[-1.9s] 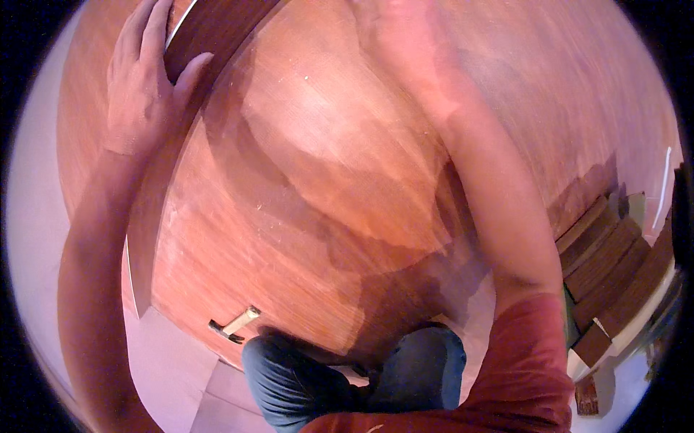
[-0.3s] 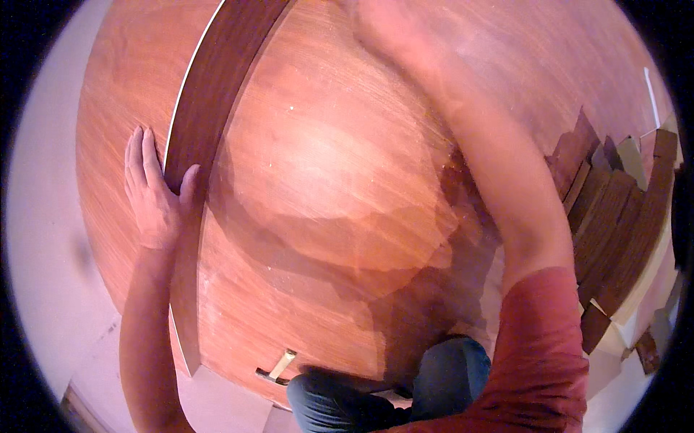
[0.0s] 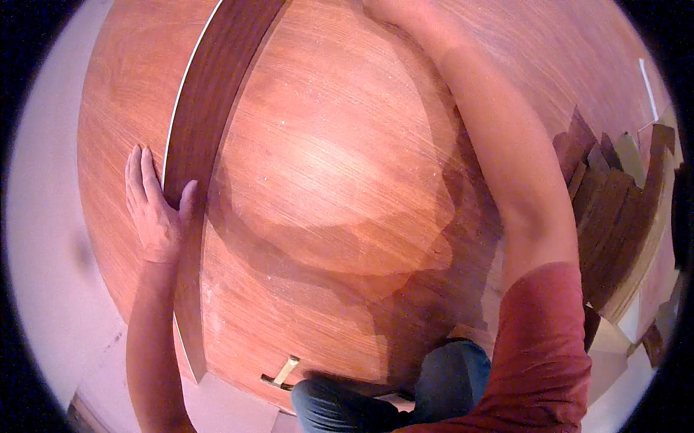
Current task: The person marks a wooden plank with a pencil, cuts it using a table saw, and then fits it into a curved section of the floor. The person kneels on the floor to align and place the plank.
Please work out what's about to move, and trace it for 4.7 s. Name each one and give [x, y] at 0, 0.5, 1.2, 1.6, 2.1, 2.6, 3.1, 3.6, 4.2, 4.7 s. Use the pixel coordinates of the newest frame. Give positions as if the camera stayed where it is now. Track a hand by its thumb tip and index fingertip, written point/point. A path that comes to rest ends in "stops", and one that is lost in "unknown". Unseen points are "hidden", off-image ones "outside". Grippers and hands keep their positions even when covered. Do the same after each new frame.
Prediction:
long wooden floor plank: [193, 146] [200, 132] [200, 124] [212, 101] [209, 107] [219, 77] [244, 27] outside outside outside
left hand: [184, 181]/[145, 147] [186, 174]/[147, 141] [185, 182]/[147, 148] [189, 179]/[149, 144] [187, 184]/[146, 150] [195, 185]/[154, 152] [230, 42]/[199, 5] outside outside outside

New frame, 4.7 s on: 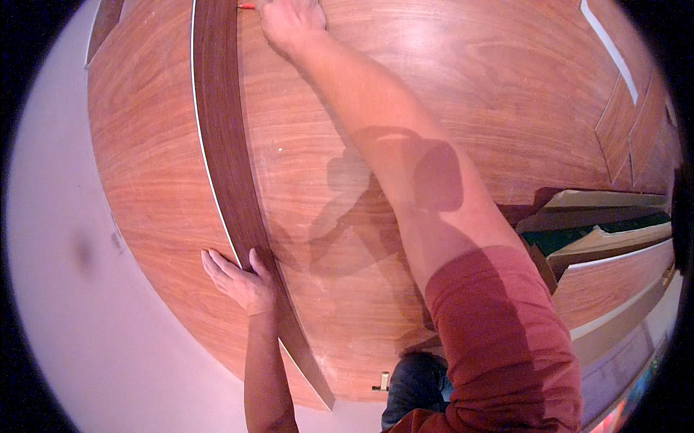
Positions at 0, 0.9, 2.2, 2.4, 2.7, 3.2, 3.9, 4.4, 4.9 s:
long wooden floor plank: [228, 173] [231, 185] [240, 218] [239, 217] [241, 220] [245, 232] [266, 272] [275, 293] hidden
red pencil: [250, 8] [252, 75] [271, 189] [274, 203] [277, 224] [284, 254] [295, 294] [299, 306] [296, 298]
left hand: [250, 252]/[210, 250] [250, 249]/[210, 249] [252, 246]/[210, 248] [252, 244]/[210, 246] [251, 244]/[209, 247] [248, 242]/[208, 247] [245, 249]/[213, 253] [254, 254]/[223, 256] unknown
right hand: [266, 10]/[267, 7] [268, 80]/[268, 73] [292, 200]/[280, 189] [294, 216]/[284, 205] [296, 237]/[290, 225] [302, 267]/[298, 257] [310, 303]/[306, 294] [316, 313]/[311, 305] [315, 304]/[307, 296]

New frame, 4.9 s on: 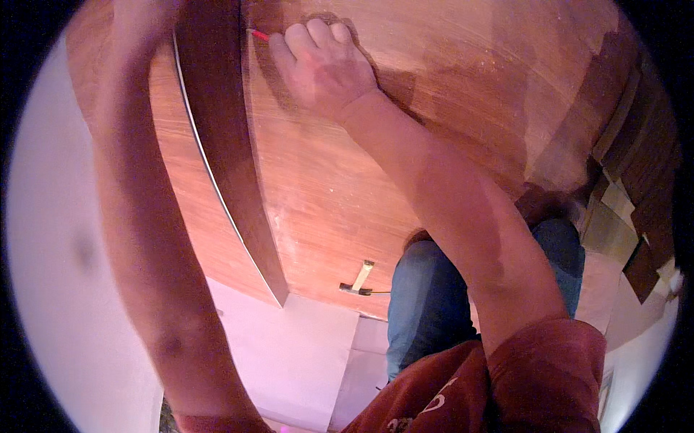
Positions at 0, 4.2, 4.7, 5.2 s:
red pencil: [262, 36] [265, 200] [256, 169] hidden
right hand: [293, 57]/[285, 38] [293, 203]/[287, 189] [282, 146]/[281, 133] [292, 95]/[289, 75]

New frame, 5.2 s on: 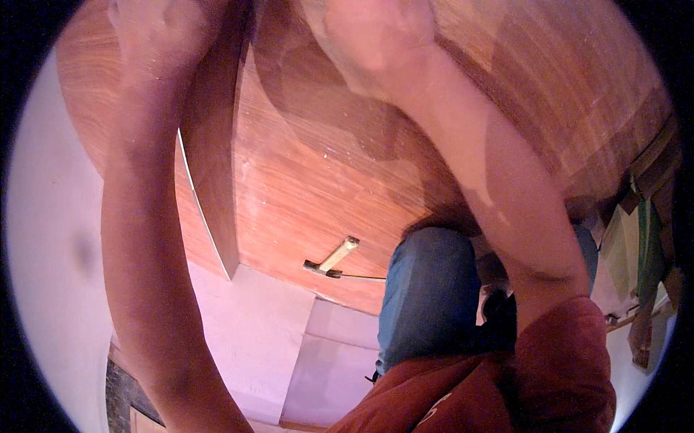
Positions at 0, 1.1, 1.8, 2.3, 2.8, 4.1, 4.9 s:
red pencil: hidden [545, 16] [530, 7] [553, 13] [546, 1] [546, 1] hidden
right hand: outside [571, 47]/[581, 35] [562, 43]/[576, 28] [574, 68]/[586, 55] outside/[490, 426] unknown

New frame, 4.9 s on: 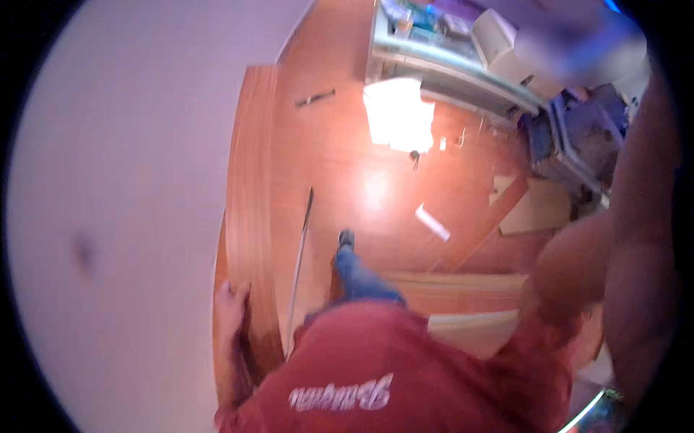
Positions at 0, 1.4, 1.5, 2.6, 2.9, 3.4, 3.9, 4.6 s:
long wooden floor plank: [250, 211] outside outside outside outside outside outside outside
left hand: [244, 285]/[243, 285] outside outside outside outside outside outside outside
right hand: [586, 193]/[608, 73] outside outside outside outside outside outside outside

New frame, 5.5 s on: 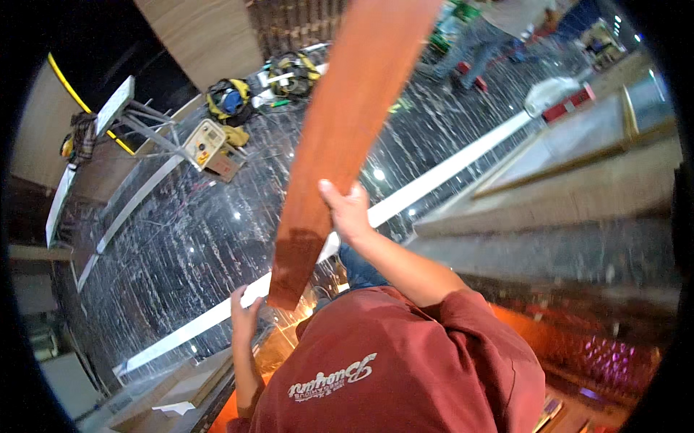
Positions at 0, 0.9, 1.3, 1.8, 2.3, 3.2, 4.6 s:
long wooden floor plank: [342, 124] [314, 139] [288, 147] [290, 129] [277, 126] [161, 135] [155, 167]
left hand: [256, 298]/[244, 288] [220, 191]/[220, 205] [205, 193]/[208, 208] [199, 207]/[202, 221] [213, 188]/[217, 199] [146, 173]/[155, 181] [138, 197]/[141, 206]
right hand: [323, 183]/[323, 173] [354, 118]/[351, 120] [330, 120]/[329, 123] [301, 116]/[306, 116] [269, 131]/[274, 132] [197, 135]/[202, 142] [216, 143]/[224, 142]

